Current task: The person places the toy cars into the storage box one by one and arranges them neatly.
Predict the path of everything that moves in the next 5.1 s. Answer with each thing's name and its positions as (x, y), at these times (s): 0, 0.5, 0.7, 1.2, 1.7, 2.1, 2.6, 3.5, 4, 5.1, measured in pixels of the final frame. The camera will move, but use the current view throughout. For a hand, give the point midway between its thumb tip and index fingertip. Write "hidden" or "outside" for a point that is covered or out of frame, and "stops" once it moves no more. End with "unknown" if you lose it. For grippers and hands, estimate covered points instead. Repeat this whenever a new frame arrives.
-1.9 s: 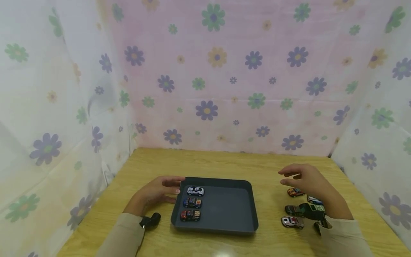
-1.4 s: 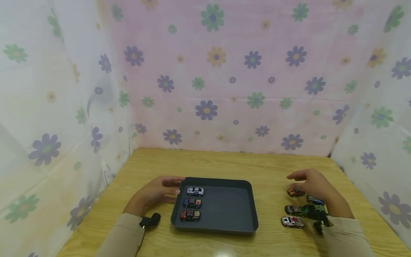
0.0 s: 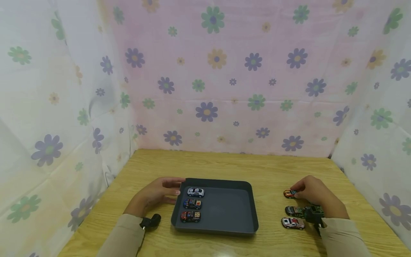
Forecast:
orange and red toy car: (292, 193) (286, 194) (283, 194) (276, 188) (269, 182) (259, 178) (247, 175) (224, 182) (219, 190) (218, 193)
right hand: (288, 192) (282, 193) (280, 193) (273, 188) (265, 182) (255, 178) (244, 175) (220, 181) (215, 189) (214, 192)

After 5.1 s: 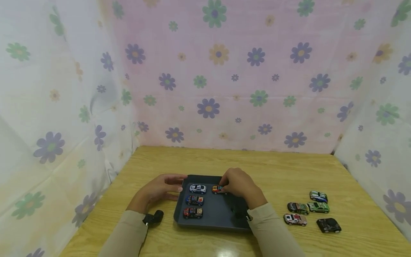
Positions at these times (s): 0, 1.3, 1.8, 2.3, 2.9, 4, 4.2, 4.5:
right hand: (216, 189) (224, 182) (236, 180) (255, 186) (278, 193) (294, 208) stops

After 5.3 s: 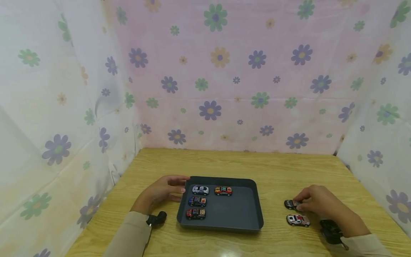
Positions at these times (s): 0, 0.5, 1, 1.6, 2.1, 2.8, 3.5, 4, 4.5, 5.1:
dark green and black toy car: (293, 205) (288, 203) (282, 201) (273, 187) (263, 178) (243, 184) (228, 192) (226, 198) (225, 201) (224, 202)
right hand: (290, 205) (285, 204) (279, 201) (270, 188) (261, 178) (239, 184) (226, 193) (222, 198) stops

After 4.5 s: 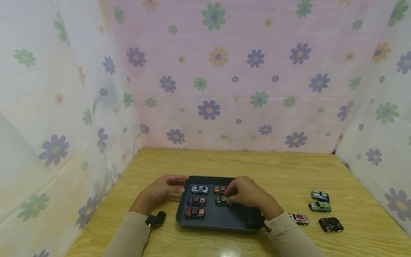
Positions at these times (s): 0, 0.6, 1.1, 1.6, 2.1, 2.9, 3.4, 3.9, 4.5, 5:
right hand: (221, 199) (220, 200) (221, 197) (230, 193) (246, 195) (277, 205) (287, 214) (289, 218) (288, 218) (285, 216)

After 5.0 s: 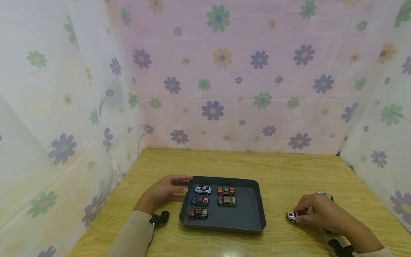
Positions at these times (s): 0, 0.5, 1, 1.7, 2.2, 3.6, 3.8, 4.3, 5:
white and red toy car: (295, 217) (289, 212) (278, 205) (259, 195) (249, 187) (229, 208) (228, 209) (228, 213) (227, 215)
right hand: (289, 217) (283, 212) (272, 206) (253, 196) (243, 188) (223, 206) (223, 208) (221, 213) (225, 214)

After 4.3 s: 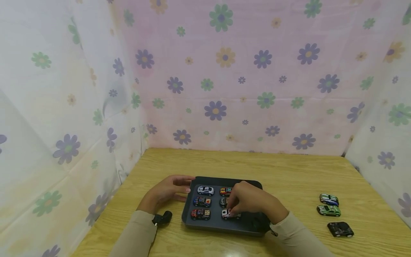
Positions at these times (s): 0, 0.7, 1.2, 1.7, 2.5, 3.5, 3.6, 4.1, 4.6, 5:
right hand: (224, 213) (228, 215) (228, 214) (229, 211) (261, 183) (310, 187) (315, 187) (325, 192) (324, 195) (325, 196)

